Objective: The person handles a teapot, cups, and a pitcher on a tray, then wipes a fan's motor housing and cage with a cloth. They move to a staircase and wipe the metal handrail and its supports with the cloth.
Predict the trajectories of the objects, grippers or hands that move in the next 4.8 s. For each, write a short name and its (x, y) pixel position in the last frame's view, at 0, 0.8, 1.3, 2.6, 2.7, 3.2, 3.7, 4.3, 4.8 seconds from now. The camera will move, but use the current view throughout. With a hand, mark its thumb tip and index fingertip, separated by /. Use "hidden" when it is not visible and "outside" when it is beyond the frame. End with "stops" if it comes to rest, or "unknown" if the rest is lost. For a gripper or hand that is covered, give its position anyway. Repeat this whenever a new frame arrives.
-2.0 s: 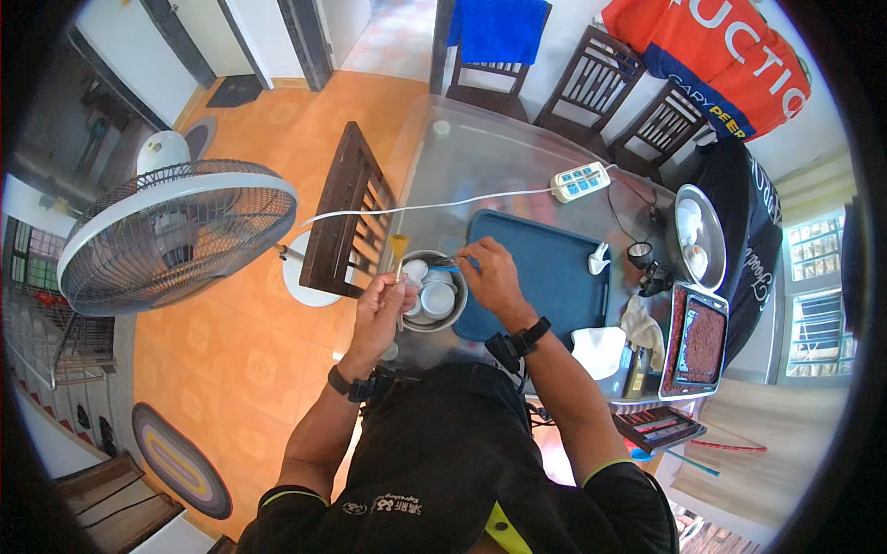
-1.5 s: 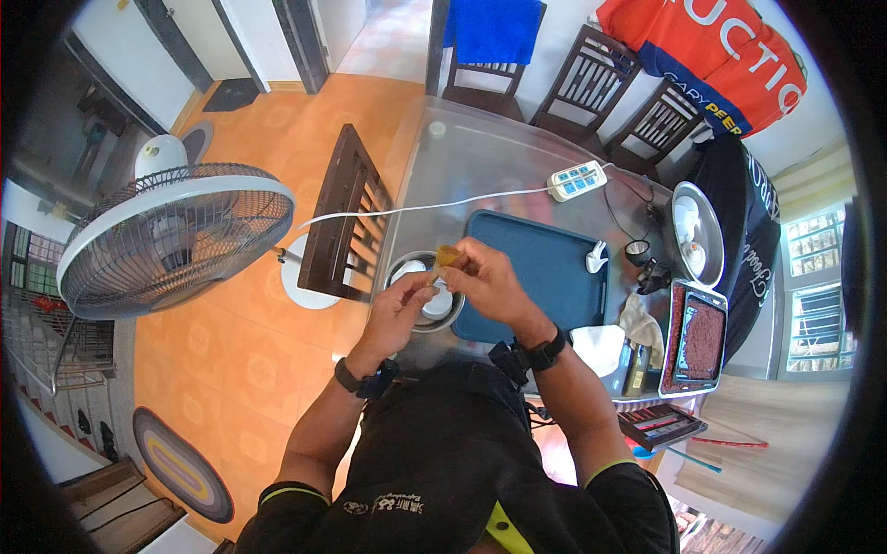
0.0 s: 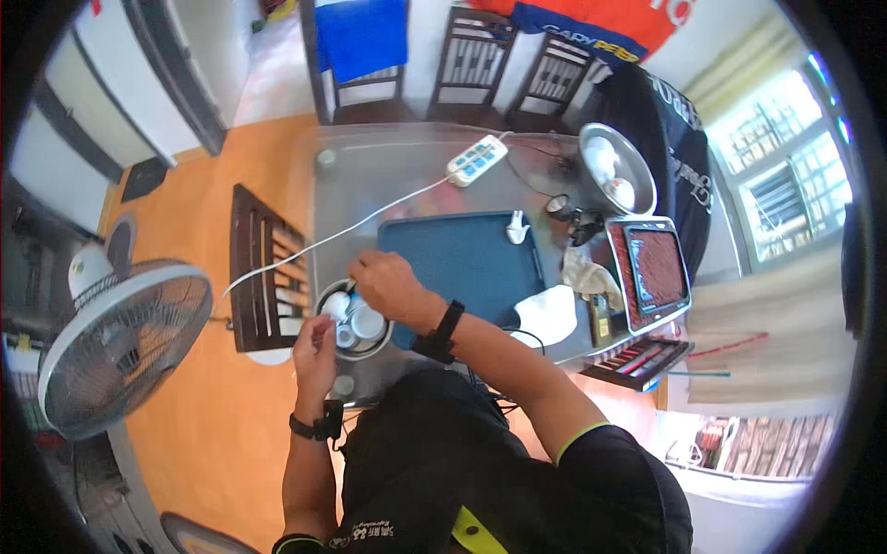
small tea brush with brown bristles: (348, 299) (357, 278) stops
small white porcelain strainer stand: (516, 229) (516, 229) (516, 228) (489, 246) (488, 252) (452, 288) (456, 354) (360, 335) (361, 336)
left hand: (332, 328)/(329, 319) (373, 353)/(371, 344) (375, 351)/(375, 346) unknown
right hand: (364, 283)/(361, 277) (519, 266)/(522, 254) (520, 239)/(523, 222) (492, 251)/(496, 246) (491, 255)/(497, 250) (462, 285)/(469, 281) (463, 334)/(462, 335) (458, 311)/(456, 309) (459, 311)/(457, 309)

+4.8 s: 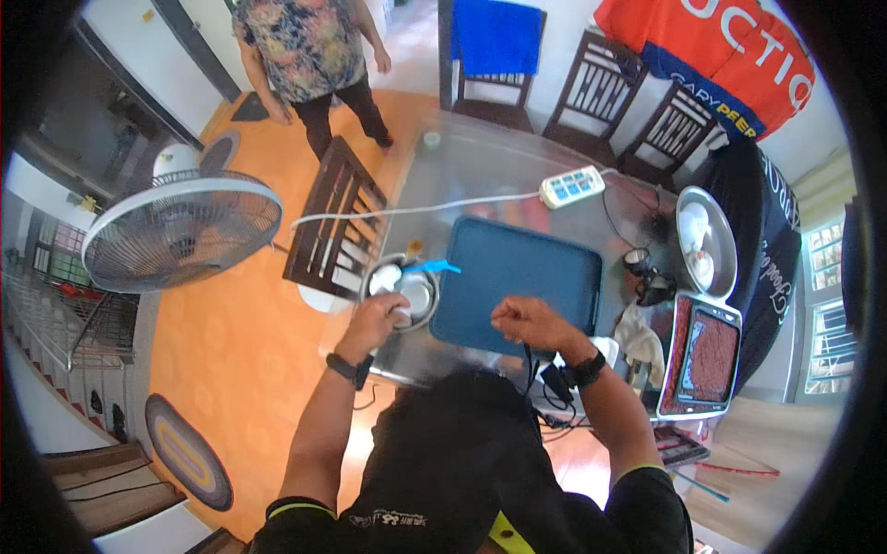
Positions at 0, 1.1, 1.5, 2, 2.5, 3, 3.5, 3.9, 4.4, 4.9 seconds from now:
small tea brush with brown bristles: (412, 253) (412, 253) (412, 253) (412, 253) (412, 253) (416, 254) (456, 219) (504, 222) (500, 227) (510, 221)
blue plastic tongs: (432, 267) (432, 267) (432, 267) (432, 267) (432, 267) (435, 267) (485, 237) (521, 235) (517, 241) (526, 236)
small white porcelain strainer stand: (399, 313) (397, 310) (402, 313) (403, 316) (403, 316) (405, 315) (444, 295) (489, 285) stops
small steel bowl of white teaware: (402, 292) (402, 292) (402, 292) (402, 292) (402, 295) (402, 293) (443, 268) (486, 263) stops
white square cloth: (589, 367) (589, 367) (589, 367) (589, 367) (589, 367) (589, 367) (589, 367) (589, 367) (589, 367) (571, 356)
left hand: (404, 317)/(403, 306) (404, 315)/(401, 306) (412, 317)/(406, 307) (371, 306)/(364, 307) (382, 313)/(370, 312) (385, 313)/(387, 313) (412, 291)/(419, 291) (460, 281)/(461, 286) (461, 280)/(461, 286) (522, 339)/(520, 315)
right hand: (497, 324)/(497, 322) (493, 334)/(496, 331) (518, 330)/(520, 330) (538, 331)/(543, 333) (553, 350)/(563, 347) (551, 349)/(564, 346) (548, 349)/(560, 345) (546, 349)/(555, 346) (546, 349)/(557, 348) (546, 324)/(556, 324)

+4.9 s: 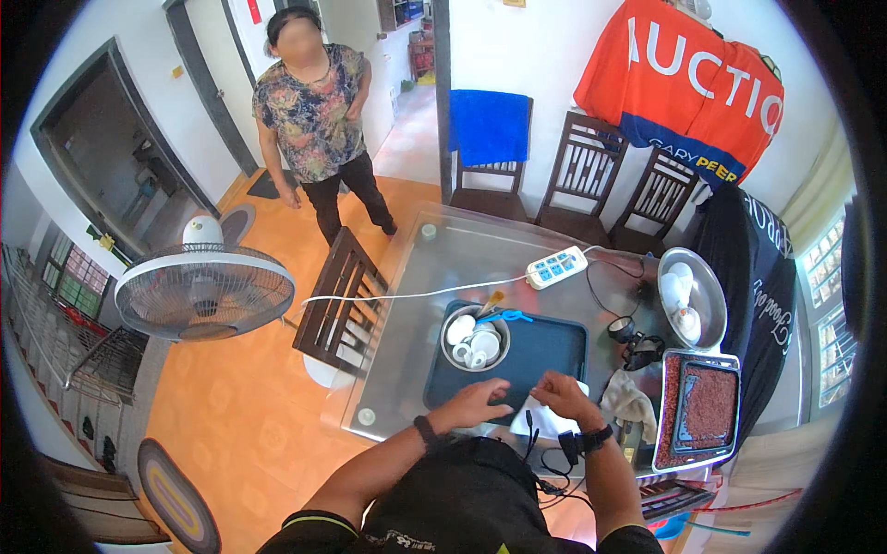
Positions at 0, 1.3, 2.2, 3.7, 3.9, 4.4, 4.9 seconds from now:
white square cloth: (546, 415) (524, 387) (537, 381) (524, 375) (527, 382) stops
left hand: (508, 407)/(507, 387) (493, 384)/(498, 372) (488, 382)/(491, 364) (504, 395)/(515, 367) (507, 400)/(520, 370) (509, 387)/(521, 368) (509, 392)/(521, 369)
right hand: (533, 394)/(543, 393) (548, 398)/(556, 386) (558, 396)/(572, 373) (526, 384)/(534, 355) (532, 385)/(548, 352) (563, 363)/(566, 356) (558, 360)/(563, 357)

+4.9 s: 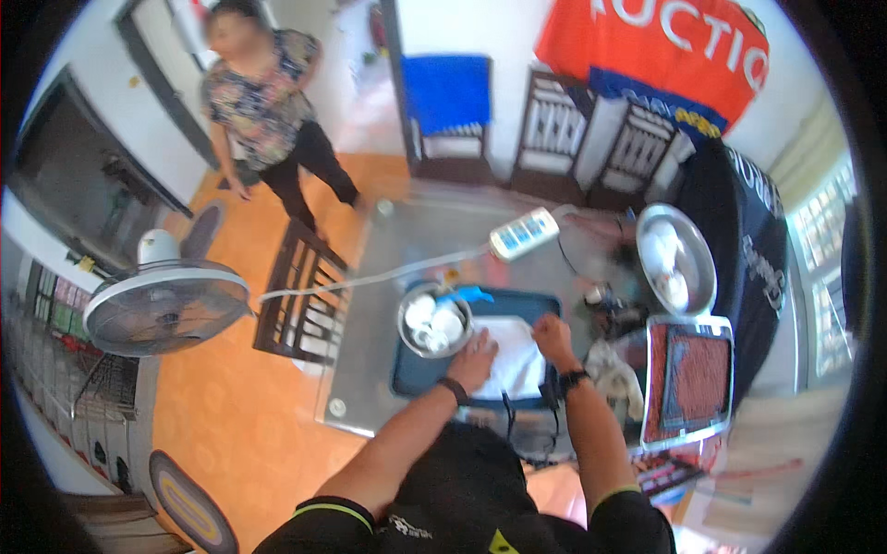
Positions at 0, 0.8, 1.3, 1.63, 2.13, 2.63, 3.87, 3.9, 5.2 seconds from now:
small tea brush with brown bristles: (446, 281) (446, 281) (446, 281) (461, 279) (475, 278) (476, 275) (488, 282) stops
blue plastic tongs: (464, 295) (464, 295) (464, 295) (480, 294) (493, 289) (489, 293) (502, 297) stops
small white porcelain strainer stand: (437, 339) (437, 339) (437, 339) (450, 342) (465, 338) stops
small steel bowl of white teaware: (434, 321) (434, 321) (435, 320) (447, 318) (462, 317) (456, 315) (466, 315) stops
beige cleaning rag: (615, 377) (615, 377) (615, 377) (615, 377) (615, 377) (615, 377) (615, 377) (615, 377) (567, 358)
left hand: (483, 369)/(494, 345) (445, 380)/(441, 375) (412, 337)/(415, 341) (423, 338)/(430, 341) (435, 333)/(446, 342) (428, 327)/(430, 333) (457, 404)/(464, 390) (458, 404)/(465, 391) (486, 388)/(482, 353)
right hand: (532, 332)/(538, 329) (485, 374)/(486, 337) (482, 377)/(485, 338) (481, 377)/(484, 338) (481, 378)/(486, 342) (476, 376)/(482, 336) (519, 363)/(529, 336) (520, 363)/(530, 337) (579, 343)/(576, 344)

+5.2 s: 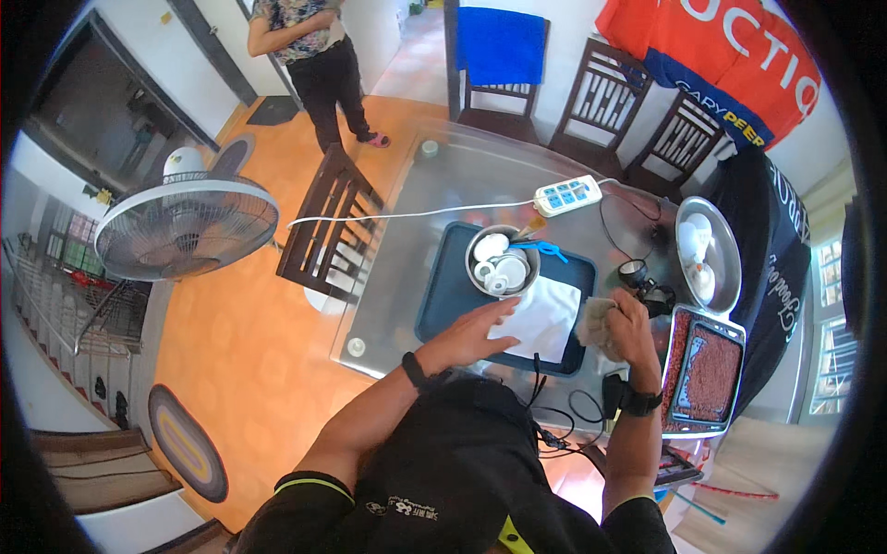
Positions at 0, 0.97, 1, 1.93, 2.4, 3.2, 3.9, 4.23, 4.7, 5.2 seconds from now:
beige cleaning rag: (600, 325) (394, 346) (381, 347) (253, 293) (265, 258) (259, 288) (256, 313) (227, 322) (215, 327) (163, 237)
white pedestal fan: (186, 226) (186, 226) (186, 226) (186, 226) (186, 226) (188, 249) (174, 243) (179, 227) (195, 240) (202, 239)
left hand: (517, 343)/(516, 306) (387, 339)/(382, 318) (382, 339)/(378, 319) (261, 311)/(267, 303) (315, 277)/(311, 265) unknown
right hand: (614, 311)/(610, 312) (405, 349)/(401, 313) (393, 354)/(387, 316) (277, 243)/(280, 194) (285, 230)/(303, 166) (284, 260)/(315, 225) (232, 324)/(246, 303) (201, 332)/(211, 317) (195, 332)/(205, 324) (167, 194)/(188, 191)

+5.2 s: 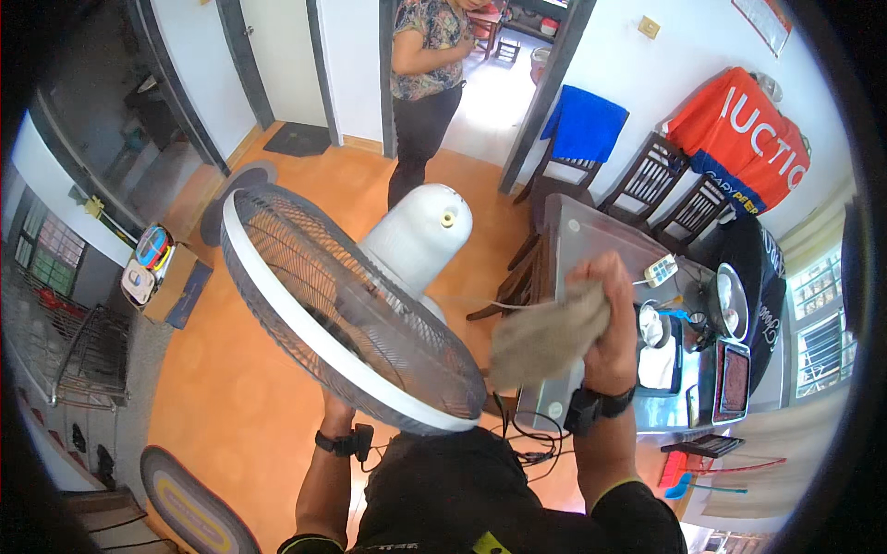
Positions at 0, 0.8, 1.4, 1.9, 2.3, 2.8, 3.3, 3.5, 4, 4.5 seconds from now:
beige cleaning rag: (552, 335) (440, 322) (450, 310) (343, 196) (358, 182) (265, 207) (416, 377) (492, 377) (456, 400) (452, 401)
white pedestal fan: (353, 305) (355, 311) (365, 310) (350, 312) (363, 294) (306, 315) (341, 280) (343, 283) (390, 278) (388, 279)
left hand: (339, 378)/(344, 348) (352, 432)/(291, 365) (407, 424)/(294, 361) (390, 422)/(296, 343) (386, 396)/(306, 314) (391, 391)/(305, 311) (379, 386)/(298, 301) (351, 381)/(297, 294) (334, 363)/(294, 284) (341, 369)/(300, 288)
right hand: (608, 282)/(582, 275) (465, 361)/(454, 320) (465, 335)/(442, 306) (339, 208)/(334, 179) (376, 201)/(371, 186) (313, 206)/(282, 172) (482, 396)/(466, 364) (513, 407)/(517, 387) (469, 385)/(481, 367) (467, 393)/(475, 374)

